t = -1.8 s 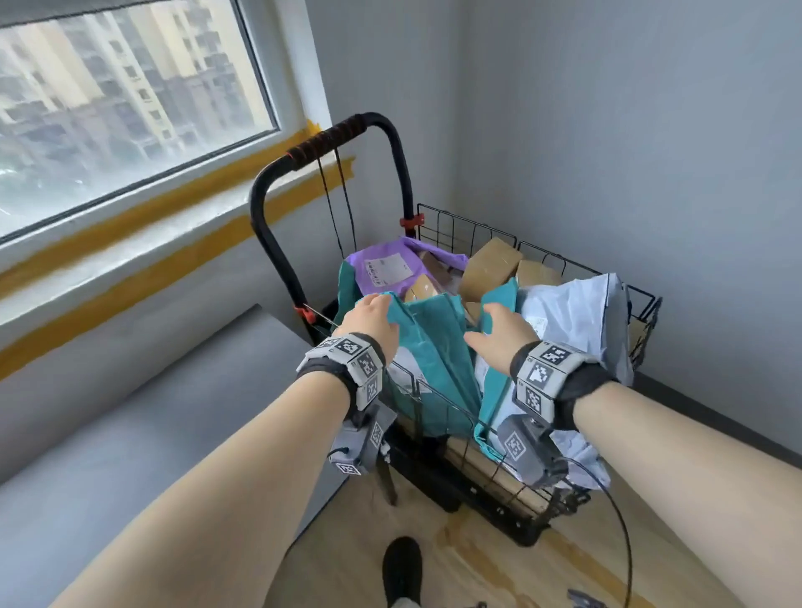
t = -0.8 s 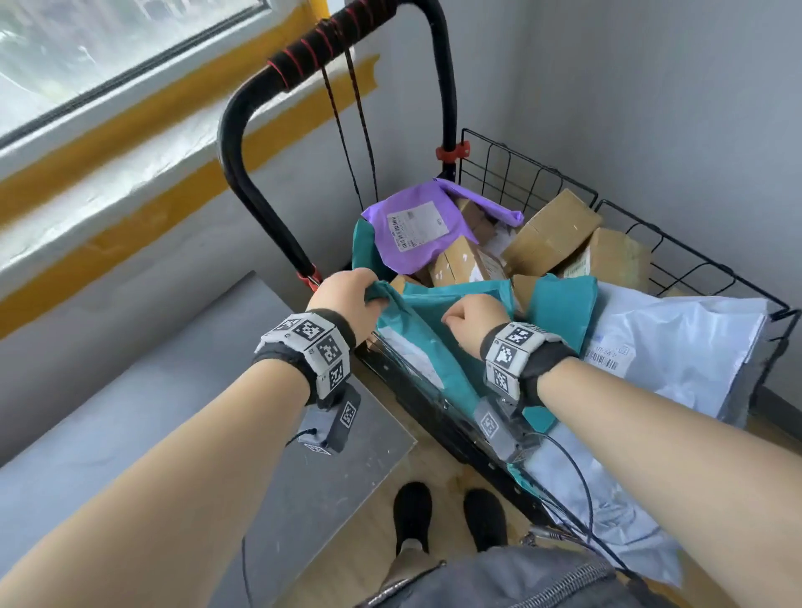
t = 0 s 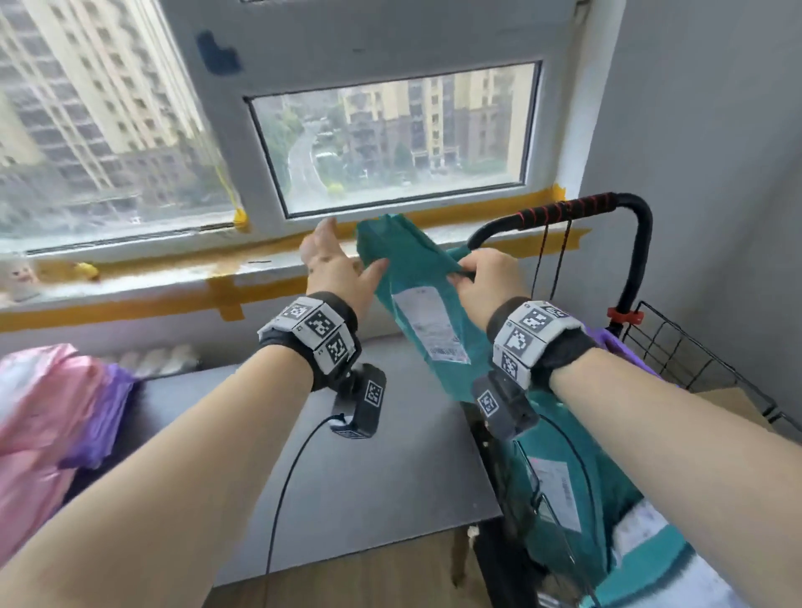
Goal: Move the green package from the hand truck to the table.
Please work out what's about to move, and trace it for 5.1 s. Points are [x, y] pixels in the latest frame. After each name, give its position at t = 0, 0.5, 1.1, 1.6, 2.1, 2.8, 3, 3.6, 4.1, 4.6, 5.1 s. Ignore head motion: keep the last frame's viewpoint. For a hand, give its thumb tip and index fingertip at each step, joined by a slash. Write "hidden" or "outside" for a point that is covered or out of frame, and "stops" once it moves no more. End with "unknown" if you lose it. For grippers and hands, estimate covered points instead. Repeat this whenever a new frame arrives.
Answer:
green mailer bag with white label: [424, 307] [184, 376] [84, 416] [135, 415] [107, 422] [62, 353] [62, 353] [62, 353] hidden hidden hidden
flat green mailer bag: hidden hidden [231, 347] [219, 325] [132, 296] [207, 445] [208, 444] [182, 450] [164, 447] [159, 458] [152, 453]
left hand: [380, 258]/[330, 219] [186, 394]/[173, 390] [118, 461]/[98, 461] [133, 429]/[119, 417] [121, 415]/[97, 407] [131, 479]/[102, 480] [143, 491]/[113, 494] [119, 496]/[91, 506] [117, 513]/[106, 484] [109, 519]/[90, 492] [136, 483]/[134, 463]
right hand: [451, 267]/[450, 275] [237, 307]/[263, 326] [197, 331]/[202, 331] [209, 285]/[203, 278] [138, 248]/[119, 243] [199, 395]/[225, 382] [206, 432]/[238, 408] [191, 440]/[206, 435] [173, 431]/[202, 411] [163, 454]/[194, 437] [196, 448]/[211, 439]

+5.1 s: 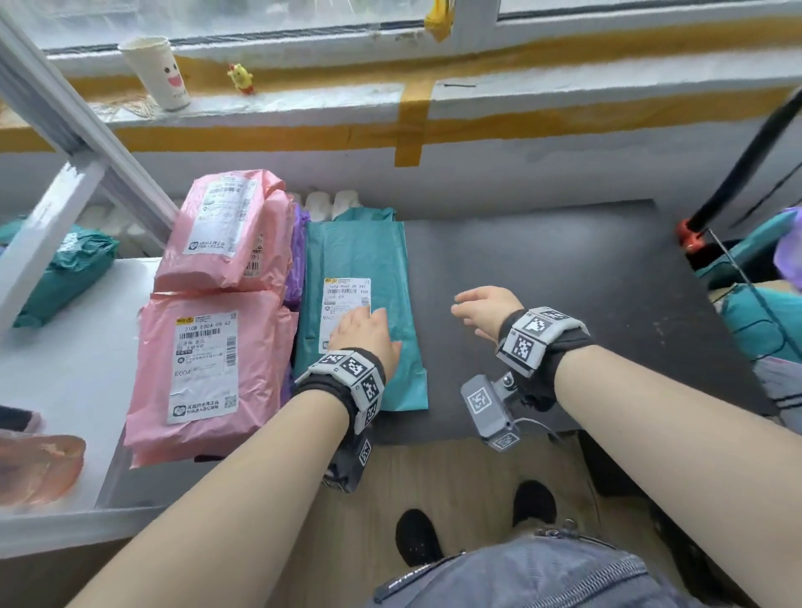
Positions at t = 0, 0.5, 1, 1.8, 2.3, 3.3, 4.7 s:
green mailer bag with red-marked label: hidden [797, 361] [797, 361] outside outside outside [396, 295]
green mailer bag with white label: hidden outside outside outside outside outside [466, 273]
left hand: [399, 336]/[380, 314] [640, 326]/[618, 294] outside outside outside outside [375, 259]/[341, 217]
right hand: [451, 308]/[452, 300] [715, 338]/[707, 329] outside outside outside outside [465, 216]/[464, 204]

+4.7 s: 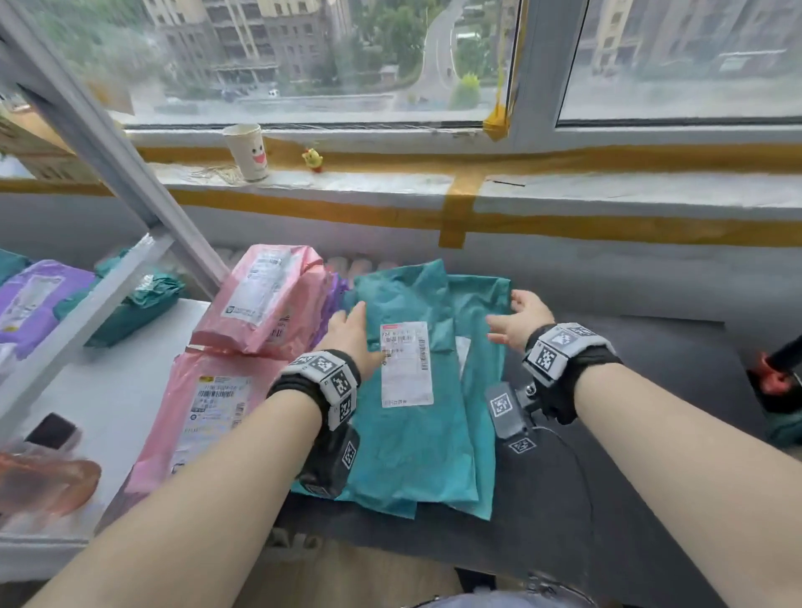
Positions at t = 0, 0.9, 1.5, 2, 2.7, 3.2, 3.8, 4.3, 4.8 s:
green mailer bag with red-marked label: [407, 382] [416, 386] [435, 403] [372, 393] [385, 369] stops
green mailer bag with white label: [479, 376] [475, 360] [445, 365] [420, 370] [415, 406] hidden hidden hidden hidden
left hand: [383, 352]/[361, 303] [390, 410]/[376, 385] [390, 407]/[379, 389] [342, 406]/[324, 385] [367, 427]/[361, 402] [526, 471]/[522, 435] outside outside outside
right hand: [484, 320]/[486, 306] [464, 383]/[482, 377] [456, 397]/[477, 399] [400, 393]/[416, 371] [431, 402]/[444, 376] [620, 508]/[616, 484] outside outside outside

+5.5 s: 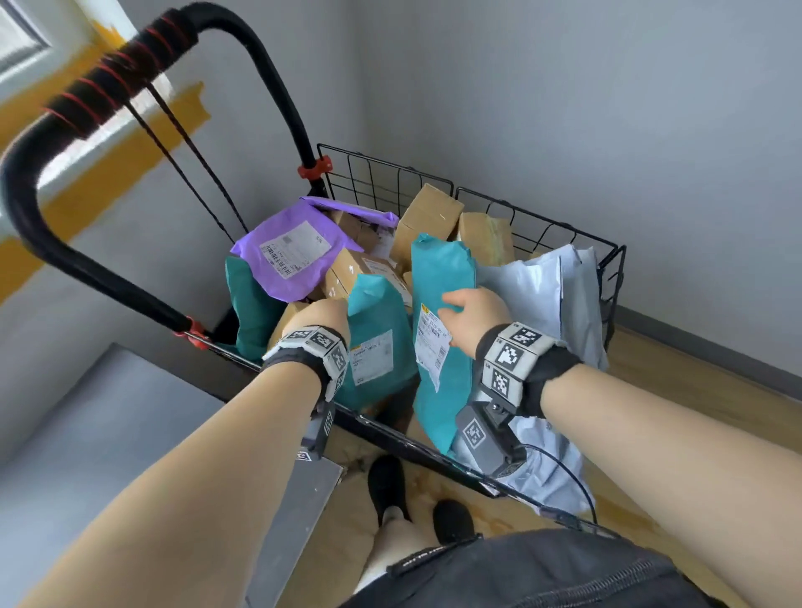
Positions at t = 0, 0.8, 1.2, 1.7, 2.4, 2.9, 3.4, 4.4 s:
green mailer bag with yellow-marked label: [375, 345] outside hidden hidden outside outside outside hidden
large green mailer bag with slanted label: [441, 341] [66, 253] outside outside outside outside outside outside
left hand: [339, 320]/[338, 311] outside unknown
right hand: [440, 307]/[443, 298] outside/[16, 351] unknown

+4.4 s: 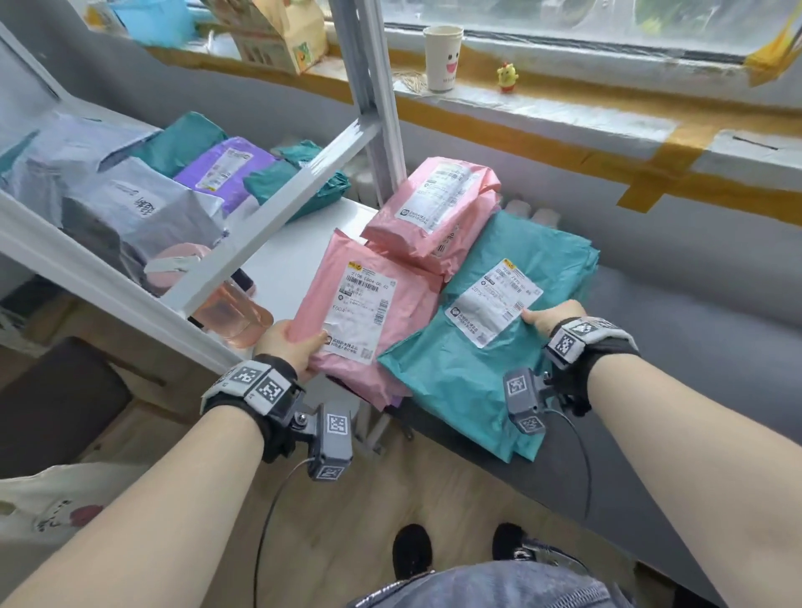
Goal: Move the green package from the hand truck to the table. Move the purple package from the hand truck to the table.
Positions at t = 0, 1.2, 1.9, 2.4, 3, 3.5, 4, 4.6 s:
left hand: [327, 334]/[309, 332] [349, 330]/[357, 295] [407, 328]/[414, 298] [720, 451]/[708, 413] outside outside outside outside
right hand: [518, 311]/[547, 318] [454, 344]/[462, 299] [499, 353]/[521, 320] outside outside outside outside outside

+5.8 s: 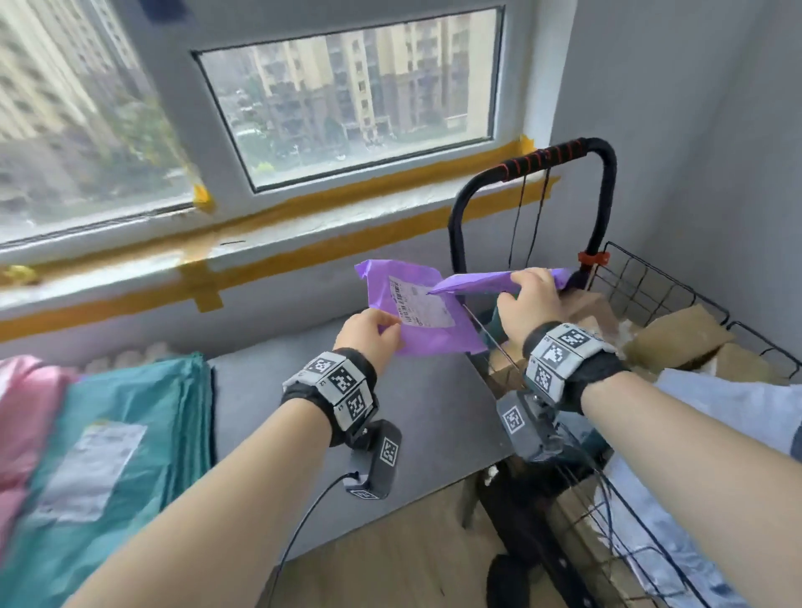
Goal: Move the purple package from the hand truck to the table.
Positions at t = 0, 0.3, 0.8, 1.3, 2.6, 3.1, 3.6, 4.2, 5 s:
small purple mailer bag: [420, 307] [235, 375] outside outside hidden hidden hidden hidden hidden
purple mailer bag with large label: [499, 282] [328, 301] [94, 384] outside outside outside outside outside outside
left hand: [390, 327]/[399, 325] [213, 403]/[223, 400] outside outside outside outside outside outside [390, 433]/[384, 393]
right hand: [511, 292]/[511, 274] [336, 316]/[340, 291] [77, 390]/[94, 378] outside outside outside outside outside/[1, 495] [489, 441]/[495, 380]

